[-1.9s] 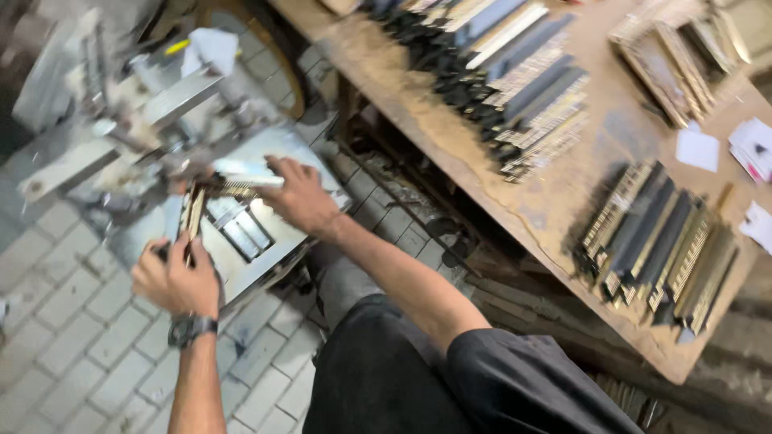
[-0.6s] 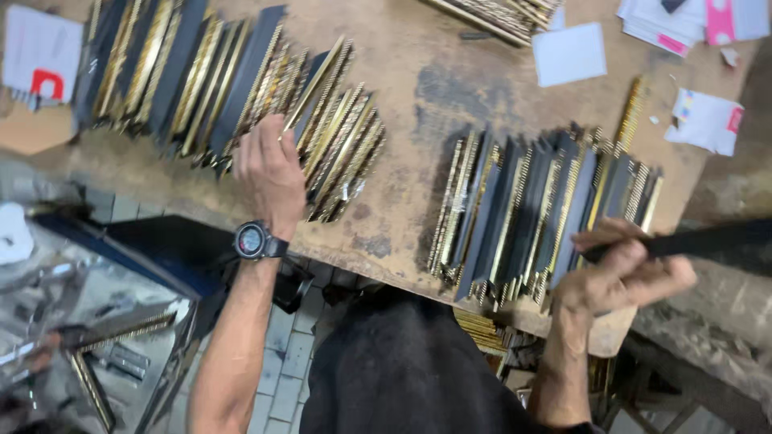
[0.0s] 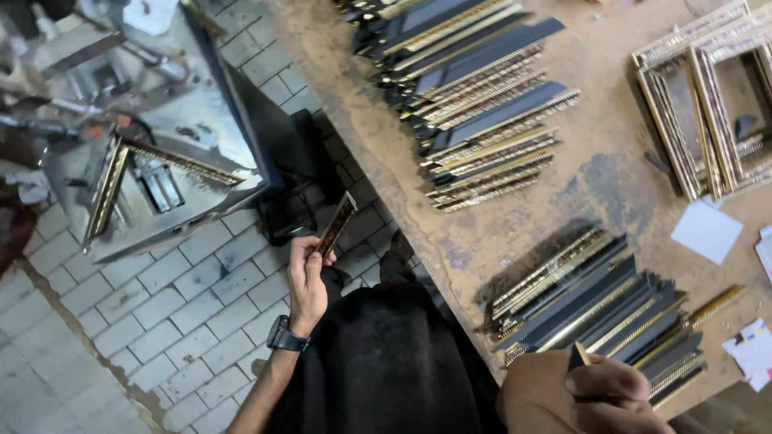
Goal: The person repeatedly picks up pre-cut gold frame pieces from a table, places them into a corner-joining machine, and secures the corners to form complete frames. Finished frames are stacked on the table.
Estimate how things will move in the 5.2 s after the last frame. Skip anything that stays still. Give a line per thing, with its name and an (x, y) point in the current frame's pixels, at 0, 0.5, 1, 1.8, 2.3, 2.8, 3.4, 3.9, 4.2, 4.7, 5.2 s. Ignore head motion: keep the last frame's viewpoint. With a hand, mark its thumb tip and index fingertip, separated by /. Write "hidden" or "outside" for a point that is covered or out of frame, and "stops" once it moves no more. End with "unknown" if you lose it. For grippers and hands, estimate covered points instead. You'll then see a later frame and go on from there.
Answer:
gold picture frame assembly: (145, 175) (145, 175) (145, 175) (145, 175) (145, 175) (191, 189) (213, 189) stops
gold and black frame strip: (335, 229) (243, 254) (172, 266) (185, 262) (142, 275) (158, 189) (175, 165) (170, 152) (170, 158) (172, 157) (163, 154)
gold and black frame strip: (581, 368) (364, 350) (231, 360) (153, 370) (207, 150) (215, 175) (213, 136) (211, 130) (212, 135) (212, 133) (204, 131)
left hand: (314, 250)/(324, 246) (251, 275)/(244, 258) (179, 288)/(187, 277) (188, 288)/(204, 277) (143, 297)/(167, 274) (159, 213)/(149, 199) (182, 177)/(170, 163) (175, 168)/(166, 156) (176, 172)/(166, 160) (179, 172)/(168, 160) (166, 168)/(156, 159)
right hand: (634, 423)/(640, 379) (372, 389)/(403, 353) (208, 373)/(243, 351) (143, 346)/(166, 340) (248, 158)/(212, 136) (253, 191)/(229, 172) (232, 149)/(221, 133) (234, 141)/(218, 127) (234, 146)/(219, 130) (232, 144)/(221, 130) (218, 143)/(215, 129)

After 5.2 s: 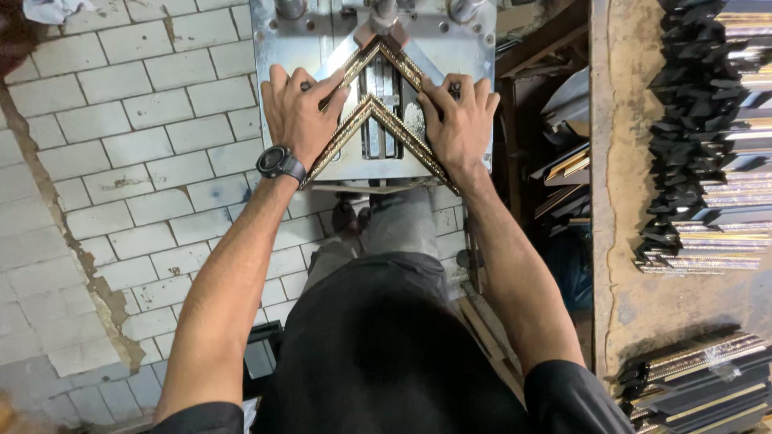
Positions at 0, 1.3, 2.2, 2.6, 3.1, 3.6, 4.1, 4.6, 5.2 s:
gold picture frame assembly: (374, 135) (378, 160) (375, 133) (377, 133) (374, 150) (371, 155) (216, 195) (371, 168) (373, 140)
left hand: (344, 87)/(337, 70) (321, 176)/(316, 161) (345, 89)/(340, 72) (348, 91)/(343, 76) (343, 107)/(341, 97) (338, 172)/(294, 169) (93, 239)/(124, 232) (399, 74)/(384, 56) (346, 95)/(342, 77)
right hand: (420, 94)/(427, 78) (420, 149)/(409, 127) (416, 87)/(418, 70) (418, 88)/(423, 73) (412, 104)/(425, 102) (416, 109)/(437, 72) (424, 129)/(430, 89) (419, 154)/(426, 93) (414, 93)/(423, 76)

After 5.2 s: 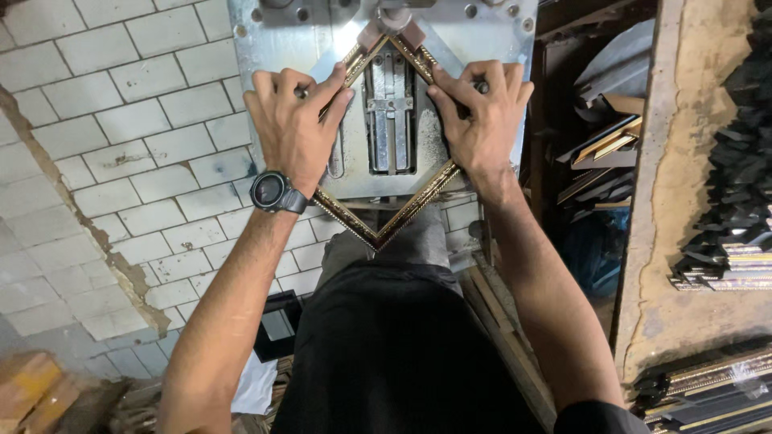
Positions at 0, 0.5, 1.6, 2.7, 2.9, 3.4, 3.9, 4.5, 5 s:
gold picture frame assembly: (382, 139) (386, 138) (300, 174) outside outside stops
gold and black frame strip: hidden hidden hidden (744, 152) (733, 147) (606, 208) (375, 159) (320, 29) (338, 31)
gold and black frame strip: hidden hidden hidden hidden hidden outside (711, 352) (385, 71) outside
left hand: (349, 96)/(343, 74) (350, 93)/(342, 77) (251, 213)/(225, 218) (712, 187)/(725, 161) (692, 162)/(692, 150) (567, 230)/(561, 216) (339, 199)/(332, 174) (319, 59)/(318, 33) (335, 69)/(333, 41)
right hand: (433, 92)/(444, 72) (430, 89)/(441, 74) (378, 177)/(370, 152) outside outside (673, 395)/(690, 408) (699, 352)/(709, 354) (440, 111)/(437, 76) (435, 78)/(431, 47)

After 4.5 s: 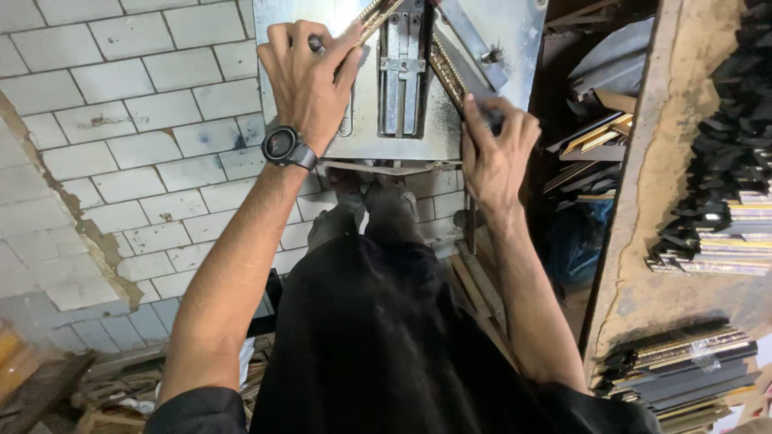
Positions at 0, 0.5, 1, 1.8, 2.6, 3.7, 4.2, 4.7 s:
gold and black frame strip: (365, 27) (382, 32) (387, 33) (384, 36) outside hidden (364, 162) (364, 162)
gold and black frame strip: (451, 75) (456, 33) (455, 37) (455, 45) (474, 11) hidden (466, 137) (466, 137)
gold and black frame strip: hidden hidden hidden hidden hidden outside outside (324, 171)
gold and black frame strip: hidden hidden hidden hidden hidden (742, 369) outside (454, 105)
left hand: (355, 54)/(358, 29) (369, 64)/(371, 37) (371, 60)/(372, 32) (375, 55)/(369, 32) (365, 54)/(358, 41) (735, 180)/(741, 180) outside (317, 214)/(312, 182)
right hand: (466, 111)/(467, 78) (462, 79)/(462, 50) (461, 77)/(460, 47) (454, 75)/(467, 70) (451, 67)/(463, 58) (720, 392)/(727, 398) outside (491, 161)/(492, 123)

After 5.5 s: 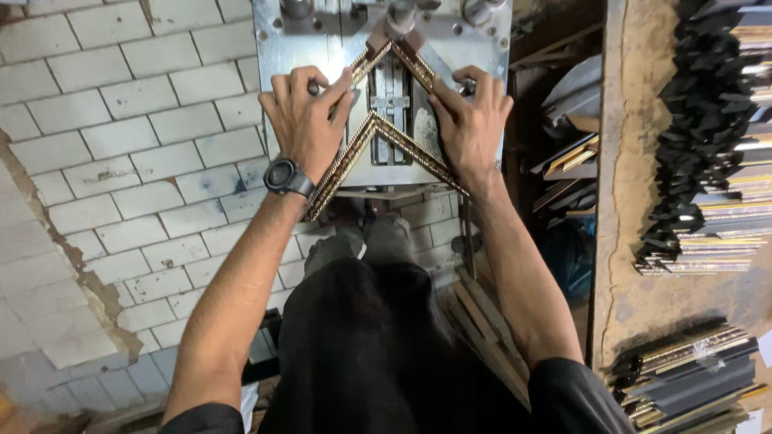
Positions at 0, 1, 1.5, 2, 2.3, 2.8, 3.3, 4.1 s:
gold and black frame strip: (357, 72) (350, 86) (356, 99) hidden hidden hidden hidden hidden
gold and black frame strip: (425, 75) (409, 84) (419, 99) hidden hidden hidden hidden hidden
gold picture frame assembly: hidden hidden hidden (384, 149) (388, 136) (387, 140) (381, 139) (383, 132)
left hand: (350, 98)/(348, 77) (347, 105)/(344, 91) (357, 112)/(351, 94) (351, 187)/(354, 174) (332, 111)/(320, 104) (346, 97)/(343, 75) (344, 95)/(343, 76) (348, 89)/(346, 69)
right hand: (436, 108)/(441, 89) (421, 109)/(429, 99) (426, 108)/(433, 94) (427, 140)/(416, 112) (447, 117)/(452, 95) (439, 117)/(447, 94) (432, 117)/(436, 99) (431, 92)/(431, 71)

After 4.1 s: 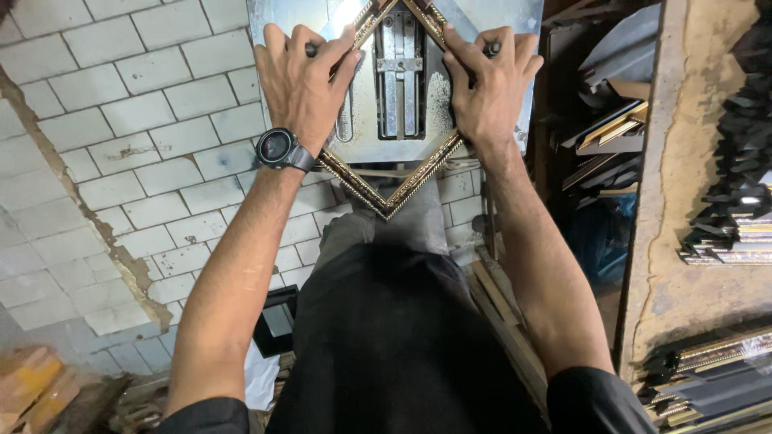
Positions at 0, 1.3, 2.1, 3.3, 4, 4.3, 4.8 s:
gold picture frame assembly: (392, 102) (377, 120) (386, 135) (393, 90) (374, 120) (402, 180) outside
left hand: (351, 52)/(348, 28) (353, 230)/(356, 214) (397, 69)/(379, 30) (354, 40)/(348, 24) (311, 93)/(236, 97) (349, 201)/(345, 198) (652, 239)/(662, 217)
right hand: (449, 55)/(450, 28) (480, 80)/(488, 44) (443, 118)/(465, 40) (453, 54)/(458, 27) (449, 83)/(439, 39) (414, 261)/(412, 234) outside

